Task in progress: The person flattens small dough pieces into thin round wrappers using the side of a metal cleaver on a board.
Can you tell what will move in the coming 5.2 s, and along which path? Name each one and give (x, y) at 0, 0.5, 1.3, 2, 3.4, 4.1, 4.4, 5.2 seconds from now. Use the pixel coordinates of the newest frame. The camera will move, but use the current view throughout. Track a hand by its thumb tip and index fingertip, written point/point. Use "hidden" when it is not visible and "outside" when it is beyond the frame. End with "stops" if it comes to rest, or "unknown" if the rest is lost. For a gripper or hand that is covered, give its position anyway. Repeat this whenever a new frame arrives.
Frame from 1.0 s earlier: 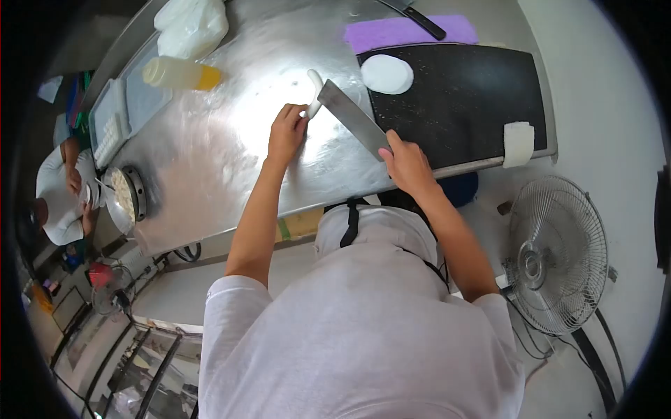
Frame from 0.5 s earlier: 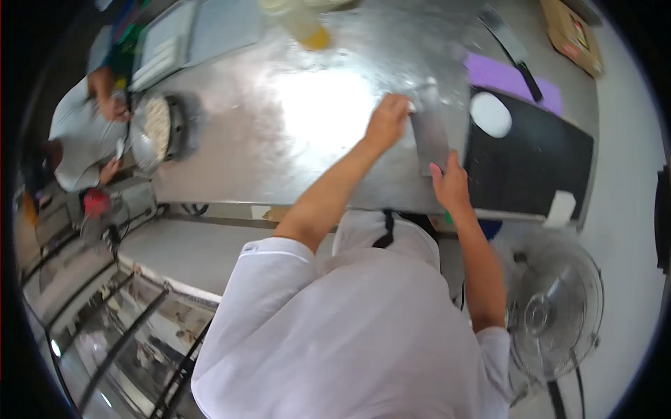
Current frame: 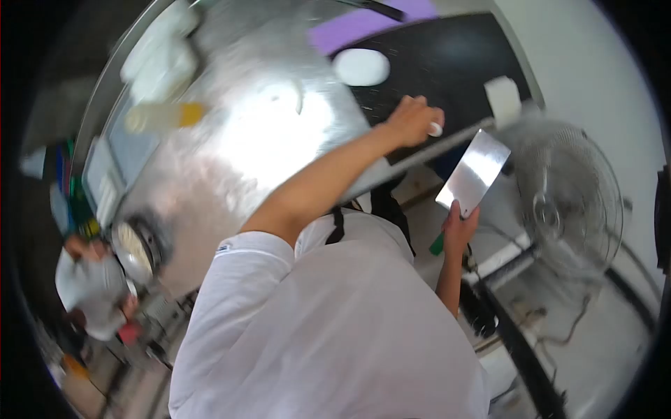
metal cleaver with green handle: (473, 175) (498, 174) (504, 110) (438, 148) (452, 111) (443, 121) (454, 114) (455, 115)
left hand: (426, 127)/(433, 121) (459, 126)/(457, 101) (468, 136)/(460, 105) (474, 110)/(470, 73) (461, 138)/(492, 113) (458, 142)/(480, 105) (467, 133)/(484, 96) (473, 127)/(485, 92)
right hand: (454, 201)/(461, 199) (489, 195)/(488, 195) (502, 125)/(498, 139) (437, 173)/(442, 171) (439, 146)/(457, 144) (444, 160)/(461, 144) (458, 149)/(476, 131) (459, 149)/(473, 130)

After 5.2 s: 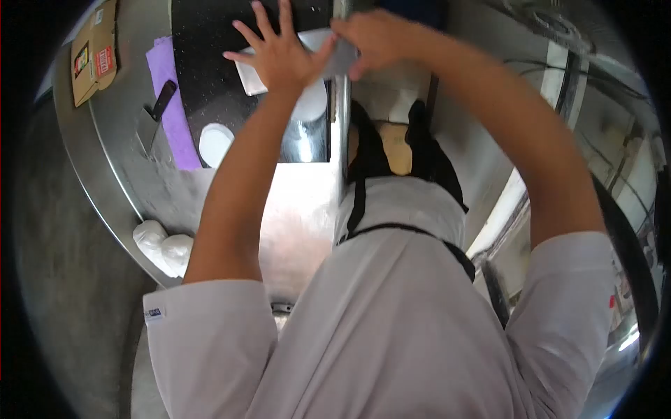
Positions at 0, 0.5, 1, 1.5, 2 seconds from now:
metal cleaver with green handle: (301, 60) (300, 47) (291, 50) (297, 56) (331, 52)
left hand: (332, 36)/(280, 1) (337, 36)/outside (324, 46)/outside (326, 51)/outside (298, 88)/(321, 60)
right hand: (354, 71)/(341, 33) (347, 67)/(339, 27) (330, 86)/(335, 44) (333, 90)/(339, 45) (326, 69)/(320, 44)

